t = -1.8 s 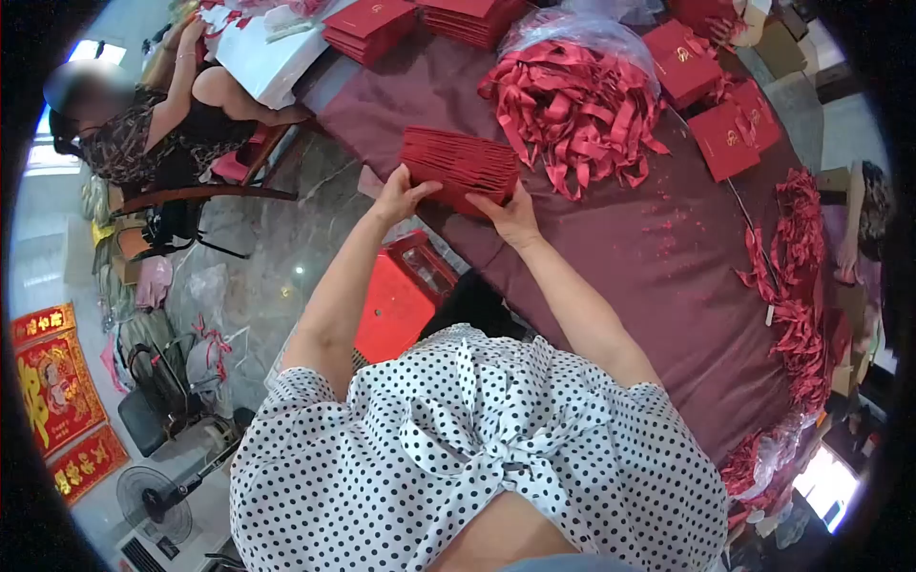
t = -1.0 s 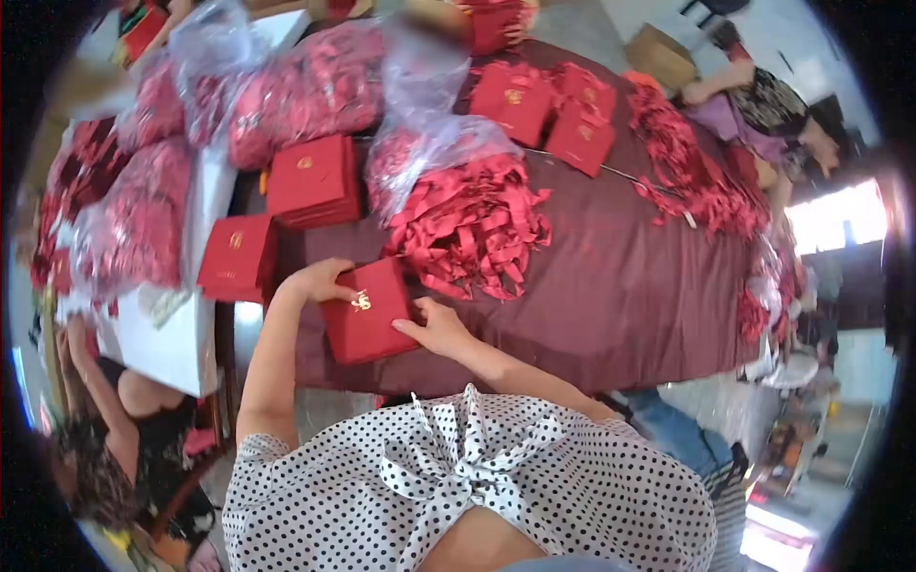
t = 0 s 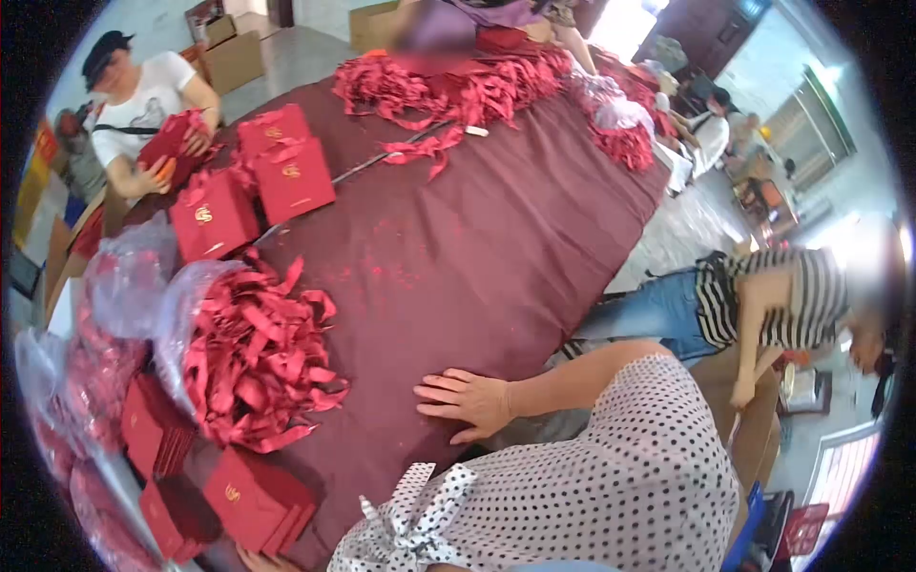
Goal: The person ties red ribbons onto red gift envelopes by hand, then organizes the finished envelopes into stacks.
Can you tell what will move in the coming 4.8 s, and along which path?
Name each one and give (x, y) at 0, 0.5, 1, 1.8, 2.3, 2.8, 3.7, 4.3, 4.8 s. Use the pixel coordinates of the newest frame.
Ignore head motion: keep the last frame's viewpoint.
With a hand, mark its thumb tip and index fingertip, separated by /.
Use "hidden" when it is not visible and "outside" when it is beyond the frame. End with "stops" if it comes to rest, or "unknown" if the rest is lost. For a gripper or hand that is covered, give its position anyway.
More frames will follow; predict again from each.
red gift envelope with gold logo: (248, 498) (248, 498) (248, 498) (248, 498) (248, 498) (248, 498) (237, 490) (290, 532) (354, 469)
red satin ribbon: hidden hidden hidden hidden hidden hidden hidden (373, 394) (391, 420)
left hand: (262, 540)/(241, 534) (250, 540)/(232, 534) outside outside outside (235, 541)/(229, 532) (216, 473)/(200, 466) (252, 518)/(239, 509) (330, 452)/(322, 441)
right hand: (457, 439)/(423, 405) (457, 440)/(425, 408) (452, 435)/(426, 418) (727, 495)/(727, 492) (657, 488)/(650, 496) (328, 368)/(327, 361) (296, 372)/(286, 365) (382, 384)/(374, 376) (353, 440)/(347, 433)

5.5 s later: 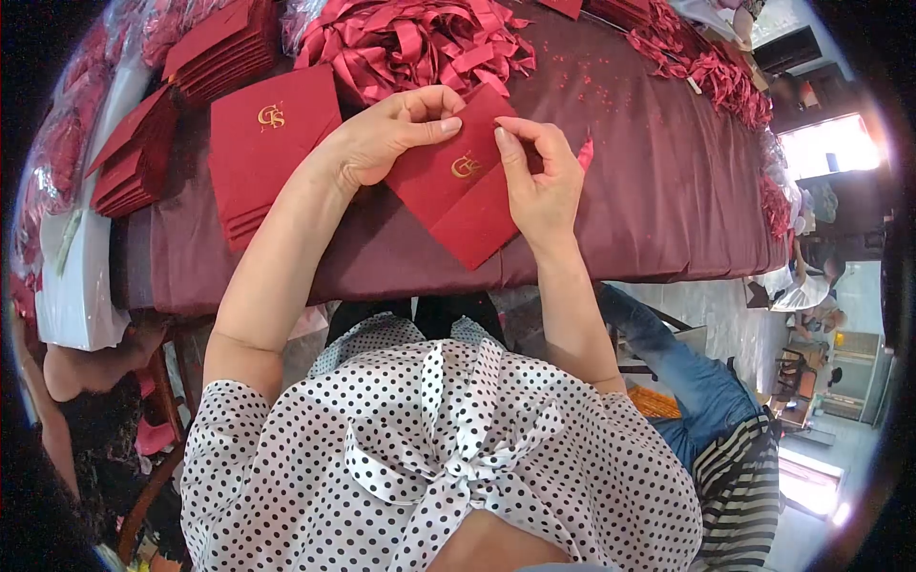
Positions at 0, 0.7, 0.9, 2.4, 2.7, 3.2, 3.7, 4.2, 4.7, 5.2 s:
red gift envelope with gold logo: (464, 180) (475, 203) (471, 206) (462, 208) (462, 212) (463, 224) (477, 196) (462, 158) (480, 188) (460, 196)
red satin ribbon: (584, 152) (605, 189) (598, 179) (580, 158) (581, 167) (480, 148) (516, 133) (564, 128) (493, 158) (472, 128)
left hand: (461, 126)/(465, 115) (458, 111)/(458, 100) (448, 107)/(454, 93) (465, 146)/(458, 145) (455, 143)/(447, 141) (461, 160)/(469, 147) (428, 83)/(419, 66) (432, 123)/(407, 119) (454, 122)/(449, 130) (438, 101)/(447, 119)
right hand: (504, 135)/(505, 126) (491, 145)/(505, 132) (487, 138)/(495, 122) (491, 152)/(491, 144) (477, 158)/(468, 131) (485, 160)/(487, 146) (506, 139)/(513, 114) (644, 181)/(656, 166) (493, 142)/(489, 139) (474, 136)/(475, 121)

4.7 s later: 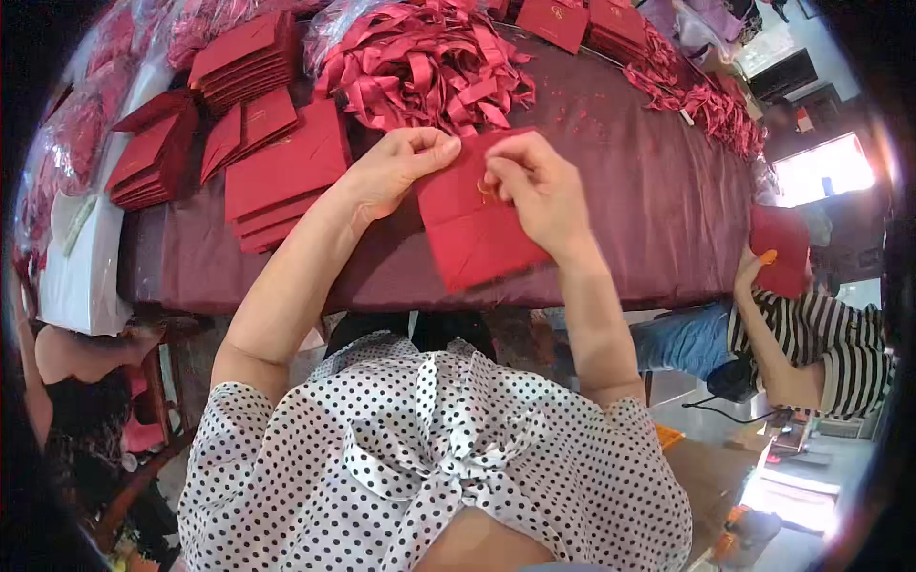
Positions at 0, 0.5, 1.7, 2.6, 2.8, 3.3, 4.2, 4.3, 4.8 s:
red gift envelope with gold logo: (481, 210) (464, 216) (483, 216) (484, 228) (494, 225) (506, 232) (527, 196) (509, 210) (489, 243)
red satin ribbon: (494, 183) (477, 155) (522, 159) (508, 166) (519, 164) (528, 165) (489, 133) (528, 142) (514, 176)
left hand: (461, 149)/(456, 157) (448, 130)/(455, 146) (461, 169)/(454, 166) (457, 217)/(456, 211) (469, 216)/(466, 208) (478, 193)/(475, 193) (431, 115)/(459, 126) (392, 91)/(405, 83) (509, 197)/(500, 182)
right hand: (494, 169)/(491, 165) (478, 163)/(479, 149) (482, 181)/(486, 174) (470, 224)/(479, 200) (478, 225)/(492, 203) (503, 245)/(527, 221) (536, 232)/(555, 189) (573, 234)/(574, 204) (528, 172)/(521, 169)

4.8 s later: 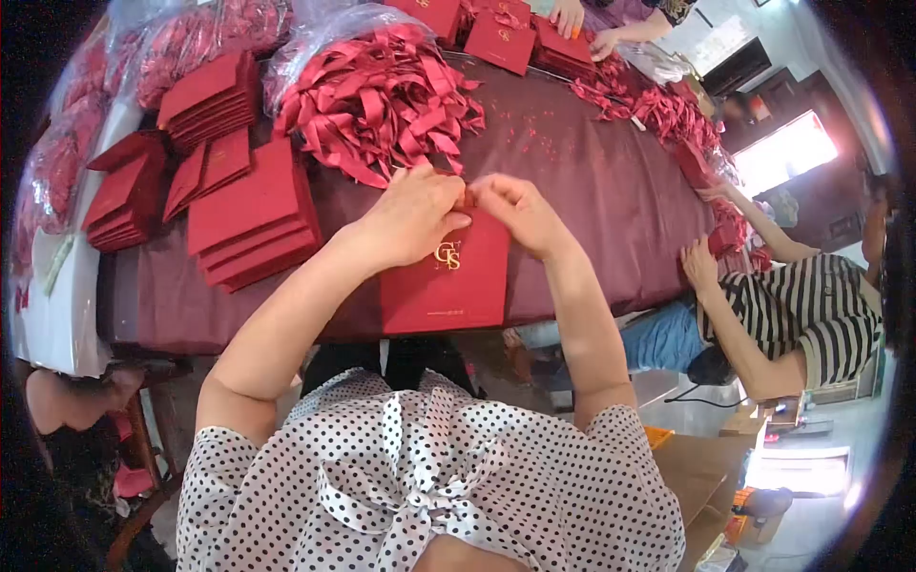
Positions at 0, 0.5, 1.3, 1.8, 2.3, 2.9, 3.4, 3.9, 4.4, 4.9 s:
red gift envelope with gold logo: (445, 266) (432, 239) (437, 250) (434, 255) (438, 260) (452, 260) (465, 275) (465, 281) (447, 257) (461, 240)
red satin ribbon: (464, 200) (416, 162) (378, 244) (369, 249) (371, 254) (380, 257) (388, 259) (402, 260) (396, 229) (423, 189)
red satin ribbon: hidden (507, 79) (465, 204) (460, 210) (451, 196) (459, 177) (458, 212) (450, 218) (451, 176) (497, 205)
left hand: (460, 220)/(451, 207) (424, 182)/(410, 182) (427, 203)/(426, 193) (433, 200)/(436, 200) (439, 201)/(435, 199) (437, 206)/(430, 195) (443, 215)/(448, 209) (445, 232)/(449, 224) (429, 183)/(427, 180) (435, 205)/(426, 187)
right hand: (476, 194)/(471, 193) (570, 101)/(571, 97) (463, 192)/(467, 179) (462, 198)/(461, 193) (456, 202)/(459, 198) (459, 204)/(466, 196) (463, 220)/(468, 210) (460, 224)/(467, 212) (459, 215)/(479, 186) (476, 190)/(495, 172)

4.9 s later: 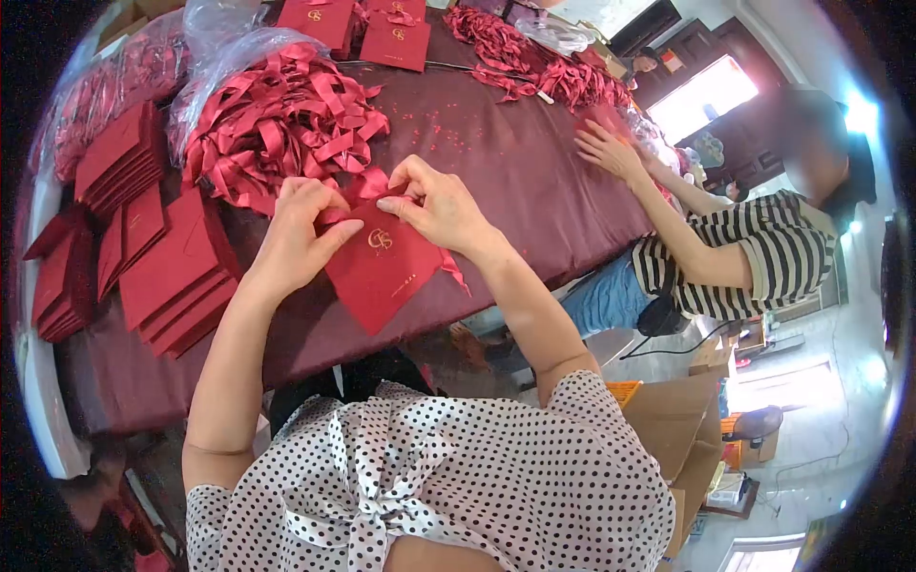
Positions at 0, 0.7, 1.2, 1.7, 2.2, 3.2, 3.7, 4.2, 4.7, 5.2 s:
red gift envelope with gold logo: (379, 257) (355, 243) (366, 253) (374, 271) (364, 267) (361, 277) (359, 277) (358, 282) (365, 266) (377, 281)
red satin ribbon: (332, 214) hidden hidden hidden hidden hidden hidden hidden (345, 199) (372, 219)
red satin ribbon: (408, 214) (414, 201) (417, 208) (359, 209) (338, 196) (328, 210) (331, 213) (336, 236) (350, 212) (347, 225)
left hand: (347, 229)/(335, 212) (324, 197)/(306, 209) (339, 212)/(319, 221) (348, 214)/(327, 226) (352, 221)/(334, 210) (341, 220)/(345, 229) (334, 224)/(344, 232) (346, 216)/(342, 226) (353, 217)/(342, 220) (354, 224)/(347, 224)
right hand: (385, 204)/(400, 182) (478, 233)/(481, 219) (469, 222)/(460, 226) (376, 225)/(382, 213) (353, 197)/(361, 191) (361, 210)/(363, 203) (365, 203)/(369, 195) (361, 238)/(365, 233) (365, 235)/(371, 235) (356, 246)/(367, 223)

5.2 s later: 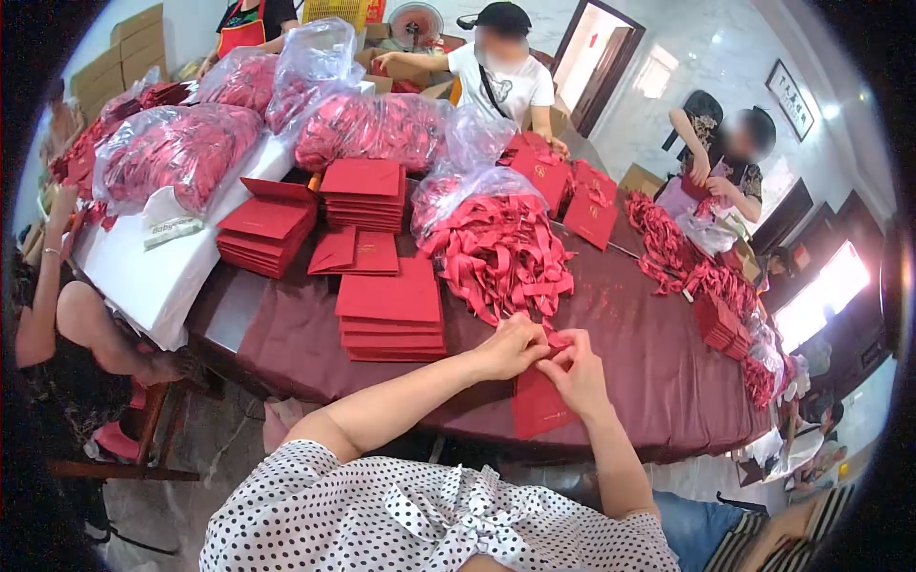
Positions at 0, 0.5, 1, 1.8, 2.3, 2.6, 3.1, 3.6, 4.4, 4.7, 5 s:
red gift envelope with gold logo: (547, 389) (547, 408) (556, 399) (573, 383) (629, 307) (636, 312) stops
red gift envelope with gold logo: (355, 252) (355, 252) (355, 252) (355, 252) (355, 252) (355, 252) (353, 250) (342, 209) (503, 392) stops
red satin ribbon: (568, 347) (578, 365) (582, 357) (594, 344) (617, 279) (621, 280) (629, 282) stops
red satin ribbon: (555, 343) (563, 355) (552, 373) (563, 341) (623, 284) (627, 285) (634, 286) stops
left hand: (543, 348)/(537, 345) (531, 389)/(532, 388) (552, 349)/(547, 355) (529, 312)/(531, 319) (547, 347)/(543, 351) (540, 335)/(535, 331) (334, 254)/(310, 239) (333, 264)/(285, 228) (530, 355)/(525, 343) (522, 360)/(513, 350) (519, 357)/(509, 347)
right hand: (540, 362)/(553, 350) (536, 395)/(549, 389) (557, 398)/(564, 393) (580, 362)/(594, 362) (613, 289)/(640, 270) (566, 256)/(571, 253) (389, 311)/(390, 283) (412, 299)/(417, 274) (543, 361)/(540, 353) (564, 320)/(557, 310) (548, 303)/(541, 295)

